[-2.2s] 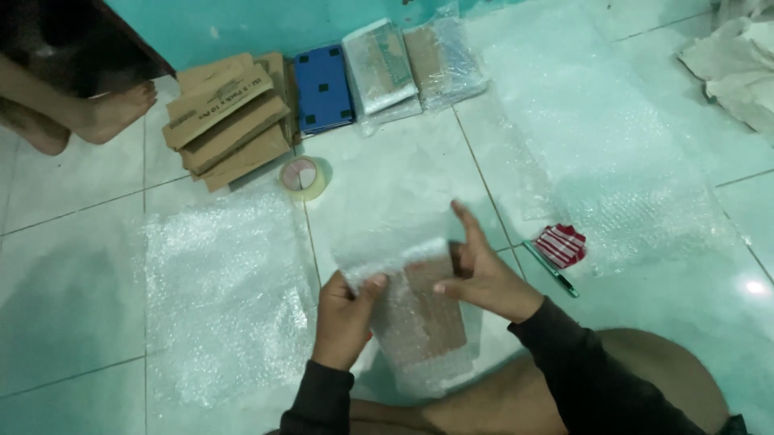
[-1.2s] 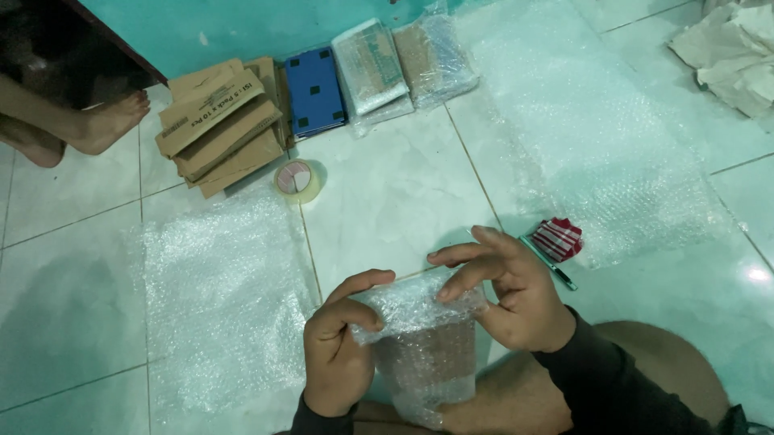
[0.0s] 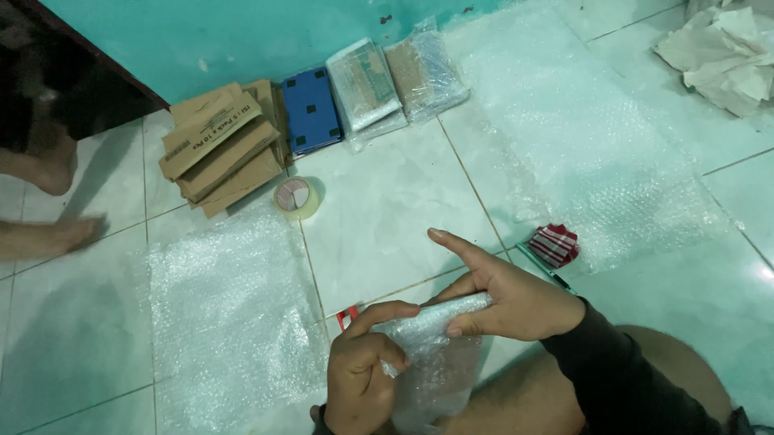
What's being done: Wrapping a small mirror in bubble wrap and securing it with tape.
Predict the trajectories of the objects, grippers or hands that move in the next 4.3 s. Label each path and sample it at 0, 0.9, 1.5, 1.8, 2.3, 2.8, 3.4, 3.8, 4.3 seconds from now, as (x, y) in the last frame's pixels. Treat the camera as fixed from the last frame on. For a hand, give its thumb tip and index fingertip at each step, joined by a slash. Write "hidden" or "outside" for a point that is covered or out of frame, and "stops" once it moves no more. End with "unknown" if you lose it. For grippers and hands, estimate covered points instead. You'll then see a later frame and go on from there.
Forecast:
bubble-wrapped small mirror: (433, 356) (426, 336) (436, 357) (441, 358) (441, 364) (427, 363) (410, 350) stops
left hand: (393, 364)/(405, 376) (403, 341)/(411, 310) (399, 355)/(402, 338) (401, 357)/(382, 356) (395, 361)/(425, 333) (383, 355)/(406, 327) (372, 344)/(393, 316) stops
right hand: (453, 340)/(436, 232) (443, 327)/(439, 218) (458, 326)/(439, 210) (445, 331)/(436, 212) (451, 322)/(427, 216) (460, 291)/(452, 211) (433, 338)/(411, 292) (428, 330)/(432, 281) (422, 323)/(431, 276)

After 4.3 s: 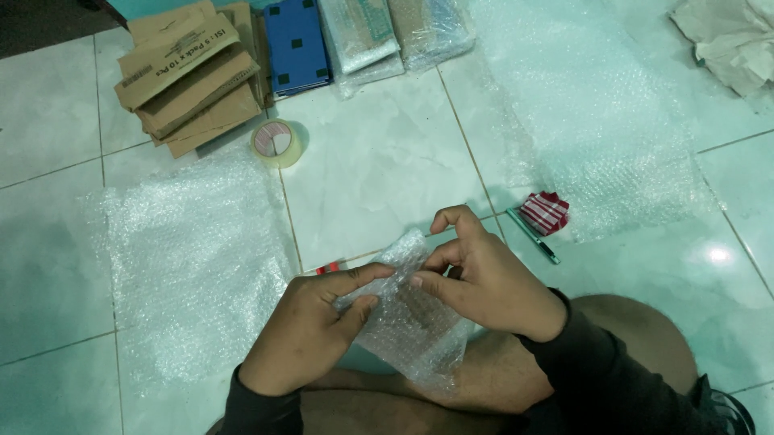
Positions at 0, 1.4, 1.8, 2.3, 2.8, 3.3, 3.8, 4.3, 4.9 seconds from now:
bubble-wrapped small mirror: (411, 312) (389, 305) (394, 303) (396, 306) (396, 300) (392, 301) (394, 301) (394, 293) (389, 295)
right hand: (420, 283)/(432, 234) (408, 292)/(420, 237) (408, 279)/(420, 228) (407, 275)/(425, 223) (411, 285)/(421, 223) (412, 284)/(420, 218) (408, 272)/(426, 211) (409, 286)/(424, 207) (409, 280)/(426, 196)

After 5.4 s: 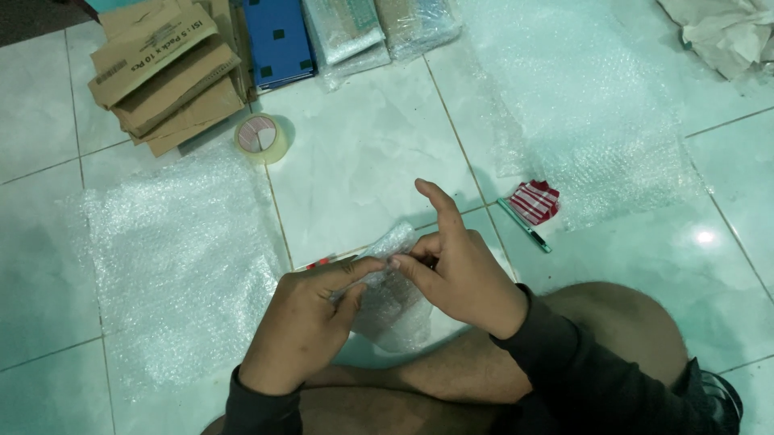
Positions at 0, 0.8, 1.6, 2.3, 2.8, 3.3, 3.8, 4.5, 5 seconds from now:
bubble-wrapped small mirror: (385, 292) (383, 292) (368, 297) (376, 295) (370, 292) (373, 291) (384, 295) (426, 238) (417, 225)
red tape dispenser: (319, 262) (319, 262) (319, 262) (319, 262) (319, 262) (319, 262) (319, 262) (319, 262) (337, 266)
left hand: (356, 296)/(380, 265) (355, 297)/(384, 270) (340, 295)/(362, 263) (350, 298)/(375, 276) (344, 296)/(369, 272) (347, 302)/(377, 282) (348, 298)/(373, 277) (351, 294)/(301, 252) (357, 283)/(329, 245)
right hand: (398, 264)/(425, 181) (400, 277)/(413, 191) (415, 284)/(405, 215) (395, 262)/(411, 196) (407, 281)/(404, 200) (404, 282)/(408, 193) (398, 273)/(408, 198) (435, 198)/(451, 186) (380, 270)/(380, 247)

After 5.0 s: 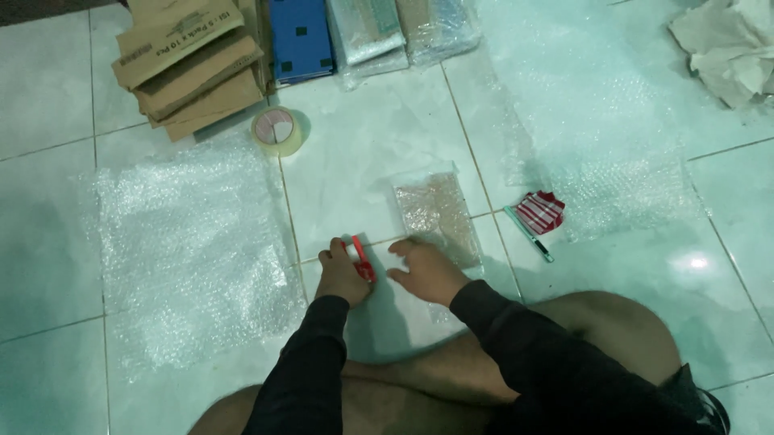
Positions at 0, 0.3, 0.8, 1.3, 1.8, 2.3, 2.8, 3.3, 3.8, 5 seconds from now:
bubble-wrapped small mirror: (438, 230) (438, 230) (438, 230) (438, 230) (438, 230) (438, 230) (438, 230) (438, 230) (443, 230) (416, 258)
red tape dispenser: (359, 260) (372, 232) (375, 224) (373, 222) (374, 223) (368, 217) (369, 217) (350, 223) (338, 252) (324, 255)
left hand: (366, 282)/(340, 243) (394, 262)/(350, 212) (397, 251)/(348, 197) (393, 249)/(341, 198) (376, 224)/(345, 201) (362, 219)/(335, 198) (390, 235)/(338, 201) (378, 234)/(321, 206) (349, 273)/(319, 242) (370, 239)/(382, 215)
right hand: (391, 270)/(392, 247) (386, 259)/(386, 248) (399, 245)/(393, 255) (397, 250)/(393, 262) (395, 251)/(395, 259) (397, 250)/(395, 259) (396, 247)/(396, 254) (419, 228)/(423, 230) (458, 208)/(487, 182) (421, 251)/(414, 250)

